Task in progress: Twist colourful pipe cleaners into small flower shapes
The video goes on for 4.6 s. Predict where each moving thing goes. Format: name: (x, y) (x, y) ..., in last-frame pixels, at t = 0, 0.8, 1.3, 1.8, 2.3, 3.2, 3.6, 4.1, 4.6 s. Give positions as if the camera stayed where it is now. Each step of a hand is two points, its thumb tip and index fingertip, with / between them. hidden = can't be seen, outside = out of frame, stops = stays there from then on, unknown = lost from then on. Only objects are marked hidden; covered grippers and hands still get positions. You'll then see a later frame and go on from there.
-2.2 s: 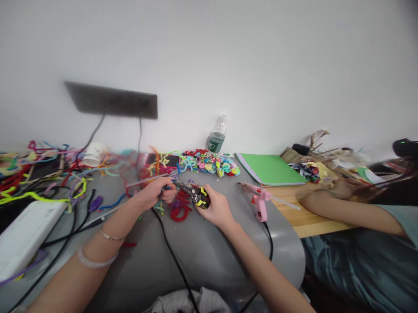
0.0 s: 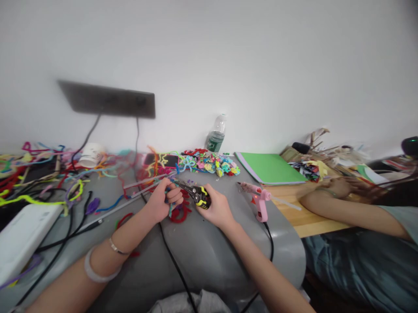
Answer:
black and yellow wire cutters: (201, 197) (201, 197) (202, 196) (199, 197) (196, 197) (211, 194) (211, 194) (211, 191) (208, 184)
blue and teal twisted pipe cleaner: (170, 198) (171, 196) (171, 193) (172, 175) (165, 178) (161, 176) (162, 176) (164, 173) (172, 174)
left hand: (176, 182)/(165, 192) (178, 184)/(170, 191) (176, 182)/(170, 189) (176, 175)/(171, 184) (173, 182)/(165, 187) (168, 180)/(161, 189) (166, 172)/(178, 174) (169, 176)/(179, 171) (176, 179)/(171, 189)
right hand: (199, 204)/(199, 195) (198, 203)/(199, 196) (198, 202)/(200, 196) (196, 203)/(197, 193) (195, 204)/(196, 191) (209, 198)/(217, 185) (206, 198)/(214, 184) (205, 195)/(204, 182) (175, 174)/(173, 179)

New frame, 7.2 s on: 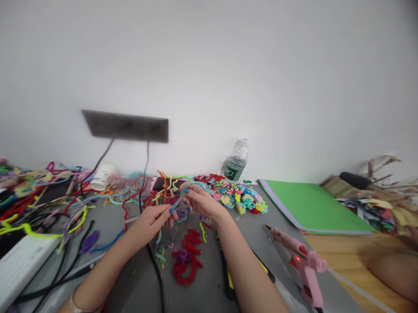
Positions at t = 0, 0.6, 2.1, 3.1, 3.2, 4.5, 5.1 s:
blue and teal twisted pipe cleaner: (180, 200) (186, 194) (182, 206) (175, 200) (174, 203) (179, 208) (176, 205)
translucent glue stick: (133, 219) (167, 212) (178, 222) (164, 199) (163, 200) (166, 212) (174, 202)
left hand: (173, 209)/(176, 222) (158, 216)/(163, 217) (176, 223)/(171, 230) (162, 202)/(157, 209) (163, 204)/(158, 209) (174, 221)/(169, 225) (168, 208)/(162, 214)
right hand: (185, 190)/(182, 192) (191, 183)/(192, 183) (182, 197)/(181, 196) (173, 203)/(178, 205) (172, 209)/(176, 210) (180, 209)/(188, 212) (182, 205)/(187, 206)

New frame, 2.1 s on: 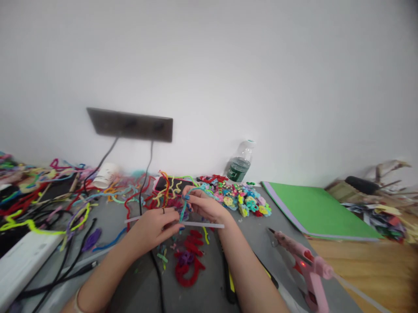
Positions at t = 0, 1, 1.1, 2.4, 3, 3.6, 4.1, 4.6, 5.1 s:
blue and teal twisted pipe cleaner: (185, 206) (178, 200) (177, 203) (182, 209) (179, 205) (187, 220) (189, 223) (171, 200) (186, 229)
translucent glue stick: (181, 223) (167, 198) (166, 200) (169, 212) (177, 202) (169, 211) (185, 227) (170, 200) (182, 232)
left hand: (179, 224)/(174, 230) (165, 202)/(159, 208) (165, 204)/(161, 209) (177, 221)/(172, 226) (171, 208)/(165, 214) (181, 231)/(176, 235) (184, 231)/(176, 237) (166, 203)/(161, 209) (180, 236)/(170, 239)
right hand: (185, 197)/(184, 197) (176, 204)/(181, 206) (175, 209)/(179, 211) (183, 209)/(192, 213) (185, 205)/(191, 207) (190, 218)/(193, 222) (187, 215)/(194, 214) (187, 207)/(179, 210) (184, 213)/(187, 215)

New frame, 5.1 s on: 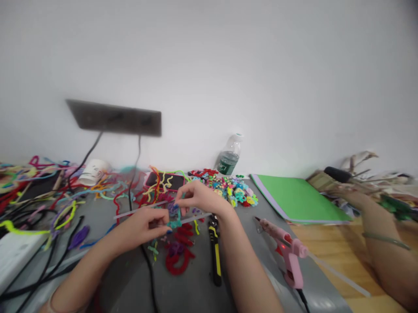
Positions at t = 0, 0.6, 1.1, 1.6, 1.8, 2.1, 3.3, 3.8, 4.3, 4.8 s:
blue and teal twisted pipe cleaner: (175, 222) (160, 195) (161, 193) (161, 195) (164, 195) (165, 197) (164, 190) stops
translucent glue stick: (171, 224) (160, 195) (159, 194) (160, 195) (162, 195) (162, 198) (161, 192) stops
left hand: (169, 228)/(160, 232) (156, 199)/(150, 207) (156, 199)/(154, 201) (157, 200)/(160, 193) (158, 201)/(160, 196) (159, 203)/(158, 198) (156, 198)/(155, 196) stops
right hand: (173, 206)/(177, 208) (170, 189)/(176, 199) (167, 193)/(161, 192) (163, 193)/(162, 192) (165, 192)/(165, 191) (167, 193)/(164, 192) (167, 186)/(165, 185) (163, 189)/(159, 189) (161, 192)/(156, 193) (165, 187)/(163, 188)

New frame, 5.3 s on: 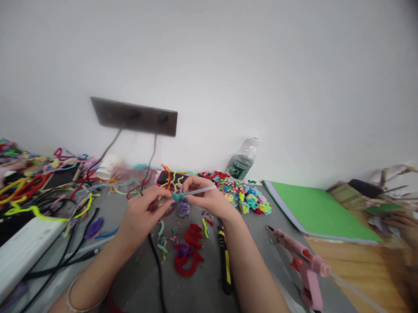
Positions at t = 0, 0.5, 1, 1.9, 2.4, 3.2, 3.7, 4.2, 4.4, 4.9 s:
blue and teal twisted pipe cleaner: (179, 198) (181, 199) (182, 200) (183, 202) (182, 199) (200, 182) (214, 173) (182, 209) (182, 212) (181, 213)
translucent glue stick: (176, 198) (178, 199) (179, 200) (181, 201) (180, 198) (180, 191) (179, 199) (134, 212) stops
left hand: (171, 200)/(170, 199) (170, 201)/(171, 201) (172, 202)/(174, 199) (176, 210)/(175, 206) (175, 206)/(170, 200) (170, 199)/(167, 203) (168, 205)/(166, 207) (178, 212)/(187, 200) (179, 214)/(186, 206) (177, 214)/(175, 213)
right hand: (180, 198)/(183, 194) (183, 201)/(183, 196) (182, 201)/(181, 196) (184, 201)/(184, 198) (182, 198)/(182, 194) (192, 184)/(191, 182) (209, 174)/(207, 174) (180, 214)/(185, 219) (180, 219)/(194, 222) (179, 216)/(182, 221)

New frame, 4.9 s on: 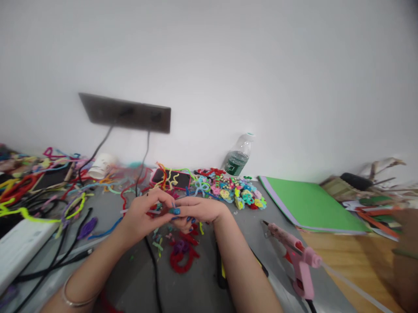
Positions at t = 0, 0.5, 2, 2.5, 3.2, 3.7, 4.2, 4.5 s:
blue and teal twisted pipe cleaner: (175, 210) (172, 198) (173, 187) (164, 186) (162, 186) (170, 189) (166, 187) (164, 190)
left hand: (172, 211)/(170, 210) (171, 201)/(172, 191) (166, 195)/(167, 192) (161, 190)/(159, 188) (163, 191)/(160, 189) (166, 195)/(165, 189) (164, 191)/(160, 188) (162, 193)/(153, 188)
right hand: (172, 214)/(176, 219) (168, 203)/(176, 210) (173, 186)/(175, 187) (165, 188)/(167, 187) (163, 188)/(166, 188) (169, 188)/(173, 191) (168, 187)/(172, 190) (167, 190)/(169, 192)

